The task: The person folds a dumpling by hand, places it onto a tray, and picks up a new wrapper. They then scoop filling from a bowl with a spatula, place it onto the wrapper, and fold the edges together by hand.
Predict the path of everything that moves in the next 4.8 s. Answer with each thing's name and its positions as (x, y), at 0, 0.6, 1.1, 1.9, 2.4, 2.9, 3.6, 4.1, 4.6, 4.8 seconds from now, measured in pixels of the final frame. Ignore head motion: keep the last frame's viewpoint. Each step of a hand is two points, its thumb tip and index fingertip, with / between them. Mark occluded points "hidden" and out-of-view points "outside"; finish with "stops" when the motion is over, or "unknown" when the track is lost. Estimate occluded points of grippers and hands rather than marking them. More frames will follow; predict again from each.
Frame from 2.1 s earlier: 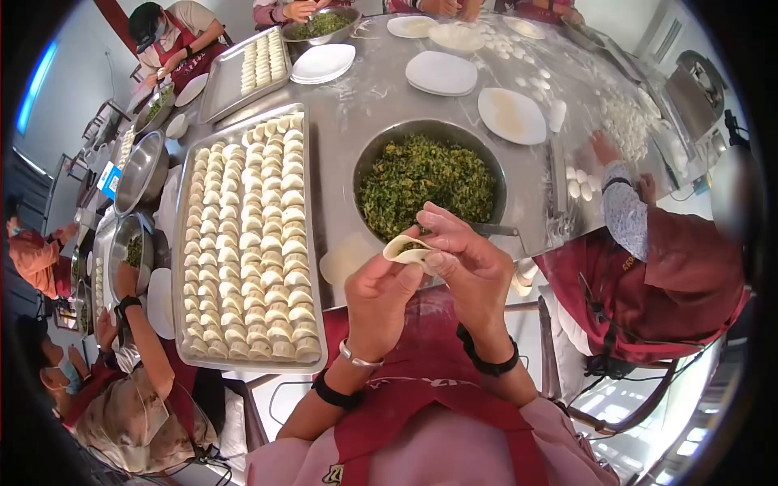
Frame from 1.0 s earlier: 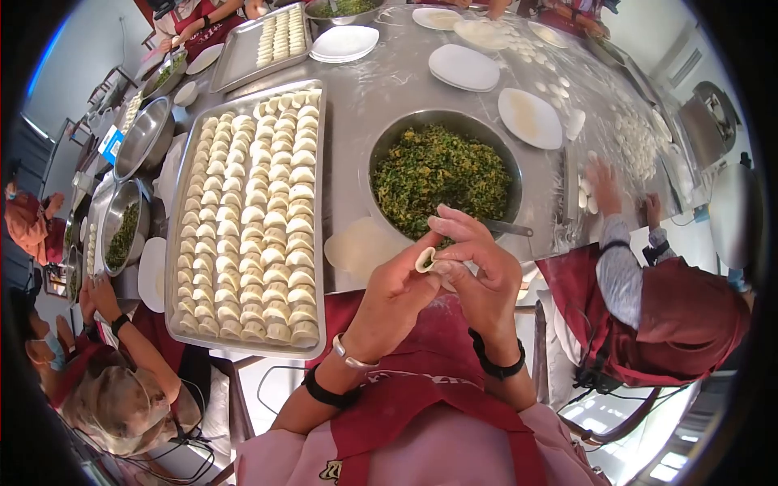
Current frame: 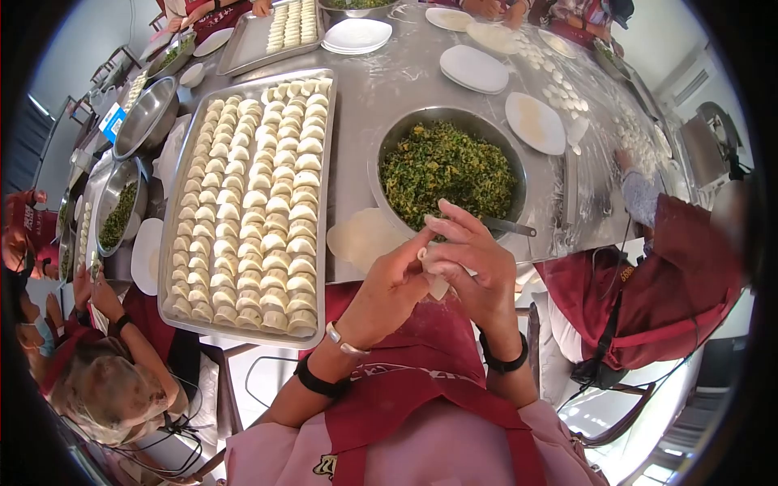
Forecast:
pale dumpling with green filling: (433, 267) (440, 268) (433, 258) (436, 258) (440, 268) (433, 283) (439, 272) (433, 276) (432, 282) (430, 288)
left hand: (430, 276)/(436, 234) (441, 280)/(447, 247) (445, 267)/(442, 234) (416, 258)/(436, 223) (426, 271)/(444, 235) (398, 252)/(452, 249) (446, 286)/(452, 250) (429, 287)/(430, 245) (427, 290)/(434, 255) (428, 293)/(437, 262)
right hand: (429, 267)/(432, 245) (428, 274)/(428, 252) (439, 258)/(438, 229) (450, 268)/(459, 229) (453, 266)/(459, 251) (446, 283)/(444, 269) (446, 276)/(449, 262) (439, 272)/(442, 259) (433, 276)/(434, 265) (427, 283)/(428, 272)

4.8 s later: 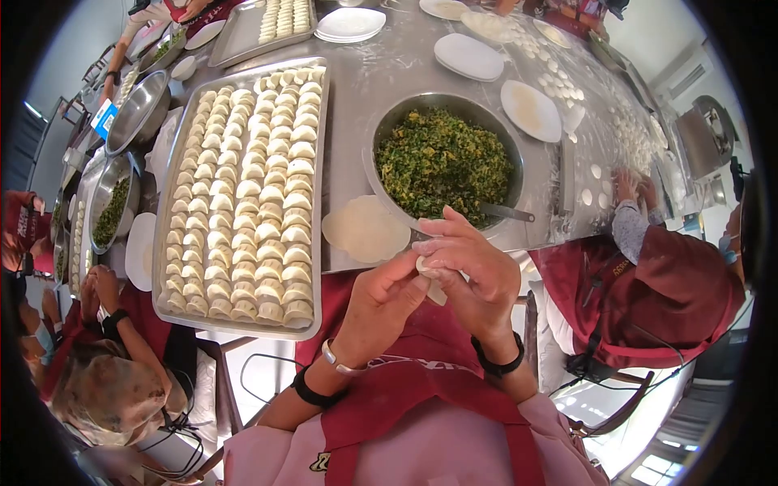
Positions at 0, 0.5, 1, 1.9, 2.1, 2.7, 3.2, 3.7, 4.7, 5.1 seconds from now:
pale dumpling with green filling: (430, 273) (434, 275) (421, 260) (460, 232) (467, 203) (463, 170) (458, 181) (453, 192) (438, 216) (396, 222)
left hand: (428, 278)/(436, 247) (429, 281)/(437, 254) (417, 270)/(420, 237) (458, 245)/(459, 205) (467, 217)/(467, 184) (464, 183)/(462, 156) (459, 197)/(460, 167) (453, 211)/(455, 180) (405, 191)/(446, 182) (364, 214)/(405, 191)
right hand: (427, 268)/(428, 256) (427, 263)/(425, 246) (431, 266)/(432, 255) (468, 246)/(471, 232) (474, 227)/(477, 212) (469, 190)/(473, 175) (450, 196)/(454, 161) (458, 185)/(457, 160) (444, 214)/(444, 170) (452, 246)/(447, 189)

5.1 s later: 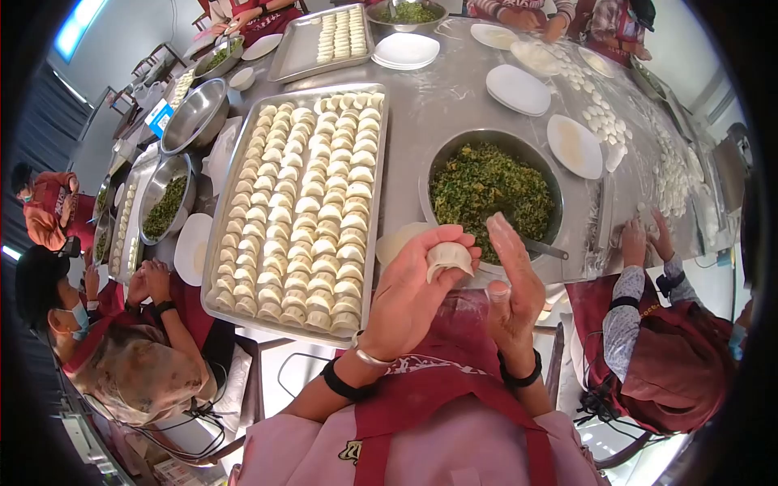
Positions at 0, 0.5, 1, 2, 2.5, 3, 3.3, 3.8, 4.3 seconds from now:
pale dumpling with green filling: (449, 259) (347, 267) (254, 139) (306, 104) hidden hidden hidden hidden hidden
round dumpling wrapper: (407, 245) (407, 245) (407, 245) (407, 245) (407, 245) (417, 250) (406, 244) (421, 249) (427, 286)
flat metal spatula: (541, 248) (541, 248) (541, 248) (541, 248) (541, 248) (541, 248) (541, 248) (541, 248) (552, 266)
left hand: (425, 251)/(458, 232) (354, 279)/(358, 243) (250, 135)/(252, 123) (305, 104)/(307, 96) (289, 129)/(297, 125) (434, 267)/(432, 247) (431, 260)/(428, 251) (432, 272)/(436, 267) (419, 286)/(427, 270)
right hand: (492, 283)/(493, 233) (495, 290)/(492, 281) (496, 281)/(492, 268) (477, 272)/(480, 259) (488, 278)/(488, 269) (518, 257)/(507, 266) (528, 275)/(516, 284) (554, 291)/(576, 270) (557, 261)/(557, 253)

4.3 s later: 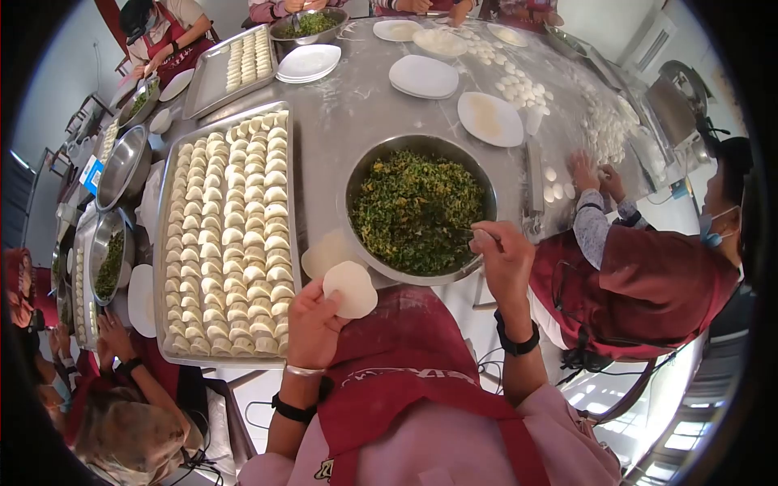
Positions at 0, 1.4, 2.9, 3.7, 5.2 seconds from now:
round dumpling wrapper: (350, 289) (367, 294) (380, 234) (388, 239) (393, 258)
flat metal spatula: (479, 241) (468, 223) (447, 215) (438, 238) (446, 249)
left hand: (338, 292)/(344, 274) (355, 291)/(367, 273) (352, 218)/(375, 210) (353, 219)/(384, 216) (360, 238)/(395, 234)
right hand: (479, 235)/(477, 227) (486, 221)/(483, 216) (471, 207)/(463, 206) (469, 225)/(458, 223) (473, 235)/(464, 235)

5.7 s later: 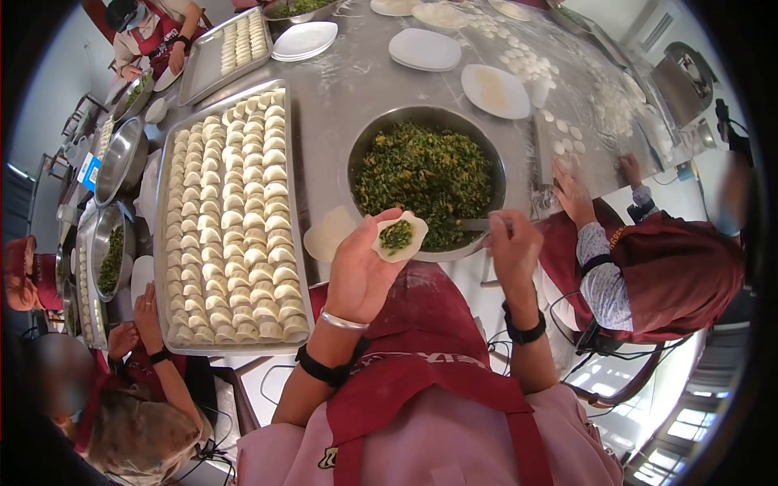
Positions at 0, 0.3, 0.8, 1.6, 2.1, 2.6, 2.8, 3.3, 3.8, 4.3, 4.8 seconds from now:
round dumpling wrapper: (399, 237) (406, 244) (409, 252) (402, 230) (405, 237) (407, 243) (404, 244) (406, 251) (406, 257) (399, 254) (399, 256)
left hand: (371, 219)/(398, 210) (375, 227)/(406, 217) (415, 262)/(420, 233) (391, 236)/(388, 207) (404, 249)/(399, 218) (398, 251)/(395, 219) (404, 254)/(399, 223) (397, 257)/(401, 227) (403, 266)/(408, 236) (401, 267)/(397, 230) (405, 267)/(397, 226)
right hand: (499, 218)/(497, 214) (483, 241)/(491, 216) (424, 258)/(428, 246) (420, 242)/(428, 220) (423, 243)/(424, 229) (413, 250)/(415, 228) (413, 250)/(416, 237) (412, 256)/(413, 221) (413, 266)/(413, 251) (411, 257)/(412, 240) (407, 257)/(410, 238)

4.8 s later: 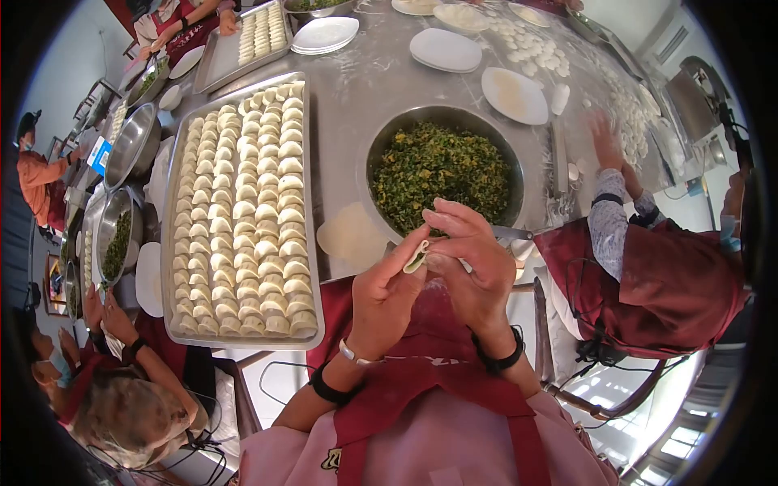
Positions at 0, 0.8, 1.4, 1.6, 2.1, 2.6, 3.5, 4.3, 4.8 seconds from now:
round dumpling wrapper: (419, 255) (423, 261) (419, 268) (421, 267) (430, 277) (425, 273) (421, 263) (424, 273) (422, 293)
left hand: (424, 268)/(418, 225) (417, 275)/(413, 232) (419, 272)/(410, 225) (417, 274)/(406, 225) (426, 290)/(429, 246) (427, 288)/(425, 248) (400, 264)/(414, 233) (411, 275)/(429, 237) (398, 270)/(435, 258)
right hand: (428, 257)/(432, 238) (423, 268)/(421, 247) (415, 272)/(417, 261) (416, 270)/(417, 256) (412, 286)/(408, 262) (412, 284)/(416, 263) (416, 270)/(410, 225) (430, 270)/(434, 257) (424, 293)/(420, 280)

